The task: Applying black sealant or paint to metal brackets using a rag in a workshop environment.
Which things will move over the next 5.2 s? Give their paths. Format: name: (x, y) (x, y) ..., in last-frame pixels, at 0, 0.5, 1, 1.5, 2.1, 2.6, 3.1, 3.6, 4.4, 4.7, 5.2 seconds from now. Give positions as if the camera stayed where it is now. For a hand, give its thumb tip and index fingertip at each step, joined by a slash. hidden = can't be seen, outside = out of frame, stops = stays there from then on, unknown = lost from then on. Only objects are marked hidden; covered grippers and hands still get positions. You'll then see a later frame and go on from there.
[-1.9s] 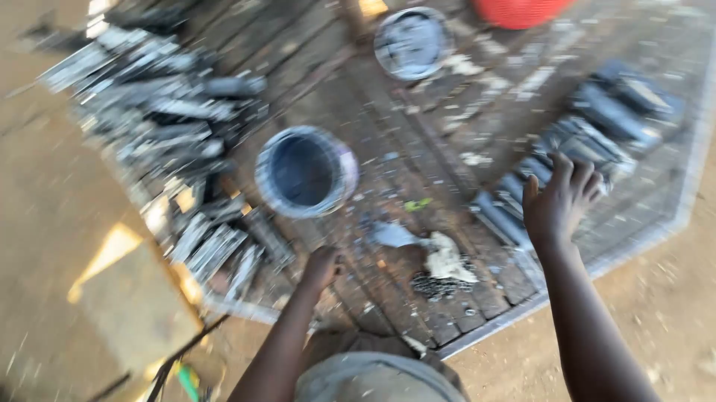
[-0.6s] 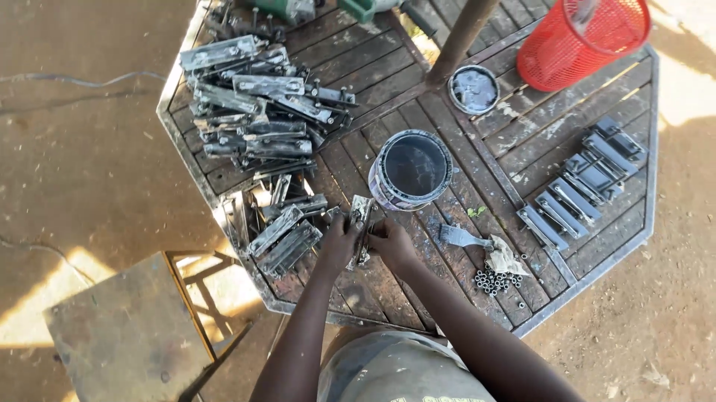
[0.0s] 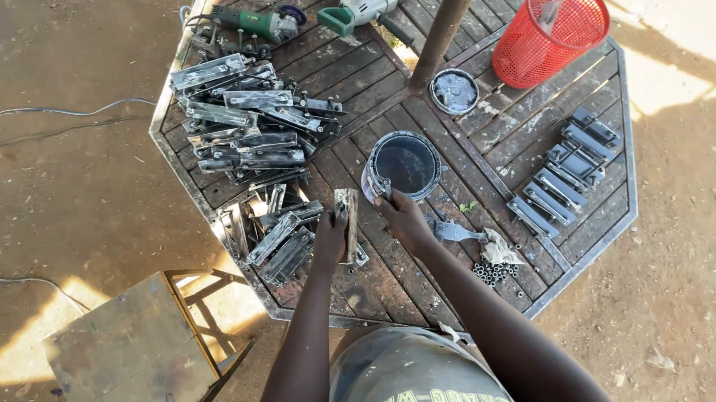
metal angle bracket: (347, 224) (340, 221) (313, 223) (347, 230) (335, 231) (326, 218) (343, 193) (345, 190) (347, 184) (352, 181) (394, 166)
grey paintbrush: (455, 231) (455, 231) (455, 231) (455, 231) (443, 234) (441, 240) (432, 228) (406, 170) (405, 194) (424, 166) (432, 143)
off-white rag: (499, 248) (499, 248) (499, 248) (499, 248) (499, 248) (499, 235) (457, 233) (435, 164) (428, 173) (474, 169) (468, 166)
left hand: (344, 211)/(341, 214) (343, 224)/(345, 229) (312, 231)/(318, 233) (339, 216)/(344, 216) (343, 253)/(334, 245) (329, 234)/(331, 243) (345, 212)/(339, 216) (333, 209)/(327, 211) (339, 201)/(335, 203) (339, 198)/(329, 199) (375, 175)/(365, 175)
right hand: (378, 200)/(376, 207) (352, 234)/(356, 224) (358, 229)/(363, 226) (355, 201)/(356, 200) (444, 237)/(444, 229) (479, 233)/(476, 226) (454, 219)/(453, 212) (433, 150)/(432, 140) (424, 159)/(430, 160) (474, 148)/(474, 142) (501, 131)/(484, 142)

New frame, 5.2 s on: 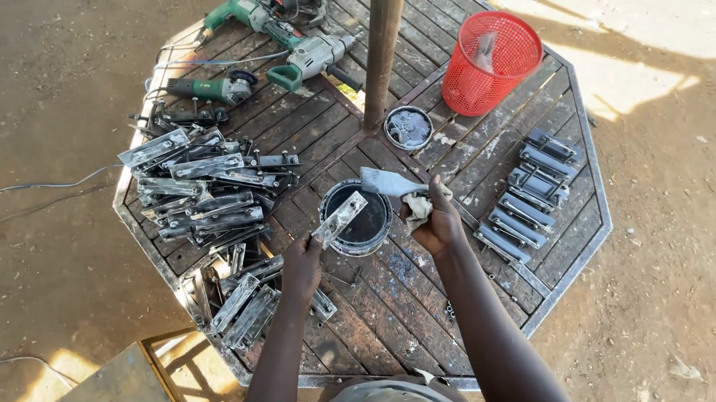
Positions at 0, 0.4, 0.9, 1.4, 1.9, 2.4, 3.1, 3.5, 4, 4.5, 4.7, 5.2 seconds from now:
metal angle bracket: (339, 220) (340, 218) (338, 214) (336, 215) (341, 212) (348, 212) (356, 212) (356, 198) (371, 199) (376, 208) (378, 204) (385, 197)
grey paintbrush: (392, 183) (367, 196) (376, 188) (379, 187) (397, 184) (403, 180) (380, 195) (398, 203) (426, 165) (455, 160) (439, 185) (420, 208)
off-white rag: (423, 205) (409, 193) (419, 176) (425, 178) (440, 176) (451, 174) (421, 179) (452, 187) (461, 197) (504, 171) (485, 179) (469, 191)
left hand: (318, 234)/(313, 231) (321, 222)/(317, 220) (310, 228)/(309, 223) (310, 222)/(306, 220) (311, 223)/(320, 231) (316, 221)/(329, 236) (326, 221)/(332, 236) (330, 225)/(327, 235) (343, 223)/(339, 236) (344, 232)/(340, 244) (347, 227)/(344, 238) (350, 222)/(351, 230)
right hand: (433, 179)/(420, 190) (393, 182)/(396, 183) (400, 172)/(402, 174) (401, 174)/(407, 174) (415, 169)/(422, 174) (428, 165)/(434, 170) (393, 183)/(399, 179) (420, 189)/(419, 179) (427, 196)/(433, 180) (470, 164)/(471, 156) (456, 174)/(454, 171) (434, 198)/(437, 188)

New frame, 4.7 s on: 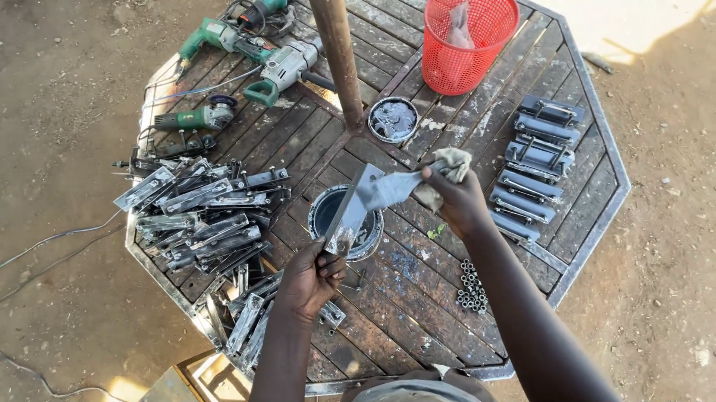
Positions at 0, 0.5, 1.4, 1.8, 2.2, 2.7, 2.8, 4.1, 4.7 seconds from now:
metal angle bracket: (352, 210) (359, 202) (361, 192) (356, 192) (344, 198) (357, 217) (355, 216) (367, 227) (362, 238)
grey paintbrush: (395, 188) (375, 215) (374, 210) (387, 176) (354, 252) (400, 169) (381, 203) (423, 175) (434, 230)
off-white rag: (445, 172) (428, 188) (431, 182) (444, 163) (413, 241) (454, 180) (441, 217) (486, 162) (475, 202)
left hand: (324, 239)/(323, 251) (328, 233)/(330, 241) (335, 223)/(337, 228) (335, 222)/(338, 227) (328, 224)/(331, 232) (330, 244)/(335, 249) (331, 244)/(336, 247) (334, 252)/(344, 258) (327, 260)/(333, 259)
right hand: (420, 169)/(420, 165) (400, 198)/(404, 186) (398, 192)/(398, 181) (415, 165)/(417, 162) (376, 258)/(375, 245) (419, 178)/(425, 164) (401, 213)/(408, 198) (450, 157)/(458, 152) (450, 210)/(457, 206)

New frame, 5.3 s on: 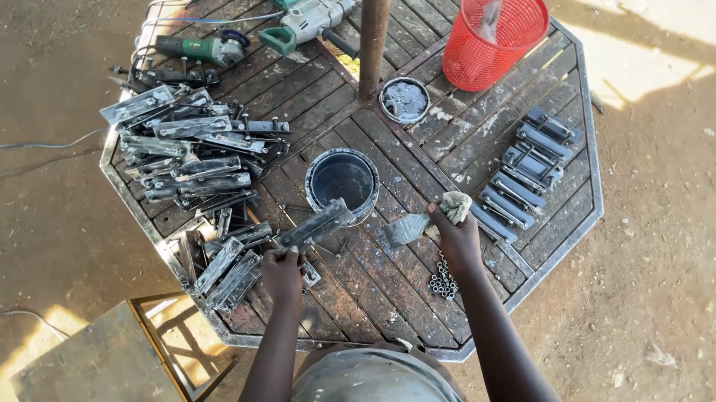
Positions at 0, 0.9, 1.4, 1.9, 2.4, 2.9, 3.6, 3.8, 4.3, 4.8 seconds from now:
metal angle bracket: (314, 227) (295, 222) (326, 191) (337, 177) (338, 180) (334, 181) (340, 170) (336, 175) (339, 169) (338, 156)
grey paintbrush: (407, 228) (377, 198) (361, 181) (350, 176) (371, 173) (395, 169) (366, 171) (335, 179) (353, 164) (347, 150)
off-white rag: (452, 209) (339, 169) (410, 161) (399, 155) (421, 159) (440, 162) (402, 177) (369, 177) (410, 164) (408, 153)
left hand: (292, 252)/(291, 252) (274, 250)/(281, 258) (300, 209)/(309, 221) (312, 188)/(320, 200) (310, 193)/(317, 204) (302, 195)/(308, 206) (313, 188)/(319, 202) (321, 189)/(329, 201) (312, 192)/(318, 196) (321, 186)/(327, 188)
right hand: (433, 207)/(432, 212) (329, 176)/(341, 172) (391, 159)/(397, 155) (373, 158)/(381, 153) (394, 156)/(401, 154) (419, 160)/(424, 159) (377, 183)/(374, 170) (350, 184)/(339, 168) (373, 173)/(374, 161) (378, 150)/(383, 137)

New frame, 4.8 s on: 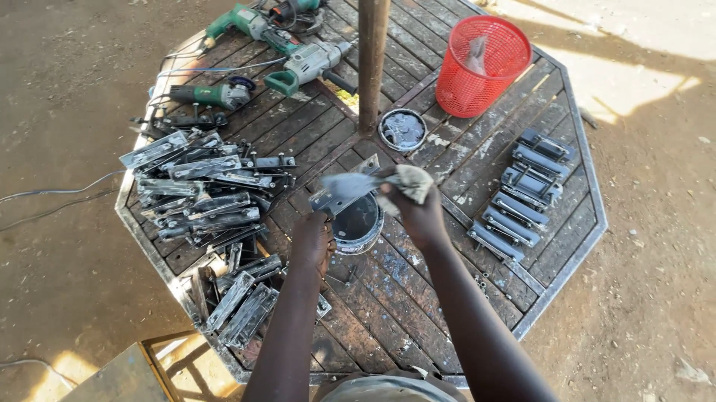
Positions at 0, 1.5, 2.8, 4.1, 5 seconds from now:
metal angle bracket: (343, 190) (355, 196) (354, 192) (338, 210) (303, 214)
grey paintbrush: (352, 184) (409, 180) (381, 187) (411, 229) (355, 207)
off-white rag: (409, 184) (469, 167) (444, 192) (455, 242) (372, 194)
left hand: (329, 219)/(334, 220) (332, 214)/(333, 218) (329, 214)/(337, 217) (303, 226)/(305, 239) (277, 235)/(281, 229)
right hand: (381, 183)/(385, 170) (438, 166)/(443, 163) (407, 189)/(411, 176) (450, 234)/(444, 232) (361, 201)/(374, 194)

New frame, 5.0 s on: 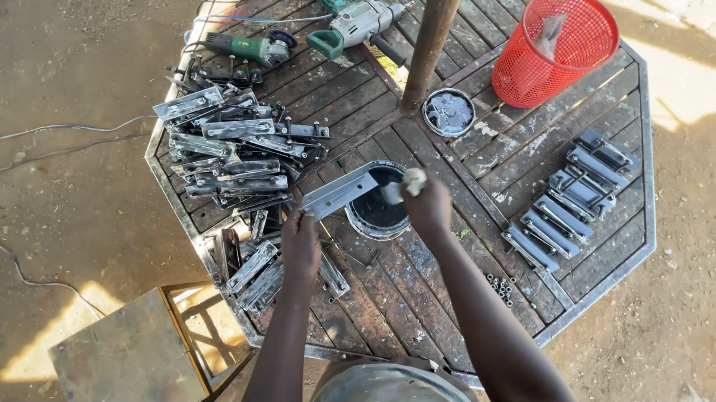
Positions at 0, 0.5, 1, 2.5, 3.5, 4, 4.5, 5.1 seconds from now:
metal angle bracket: (338, 194) (391, 193) (398, 191) (406, 203) (376, 186) (379, 183) (391, 189) (388, 190)
grey paintbrush: (393, 193) (403, 195) (411, 192) (445, 193) (478, 221) (429, 219) (456, 155) (449, 174)
off-white rag: (413, 182) (454, 183) (463, 181) (491, 192) (534, 227) (482, 212) (516, 150) (504, 163)
left hand: (309, 214)/(312, 207) (363, 206)/(358, 201) (366, 206)/(373, 209) (366, 206)/(372, 202) (355, 226)/(354, 232) (388, 231)/(387, 229) (398, 238)/(395, 242) (398, 242)/(394, 248)
right hand: (400, 188)/(415, 181) (431, 180)/(436, 177) (441, 178)/(447, 173) (479, 182)/(482, 181) (515, 218)/(519, 219) (455, 206)/(461, 202) (495, 143)/(492, 140) (482, 159)/(480, 152)

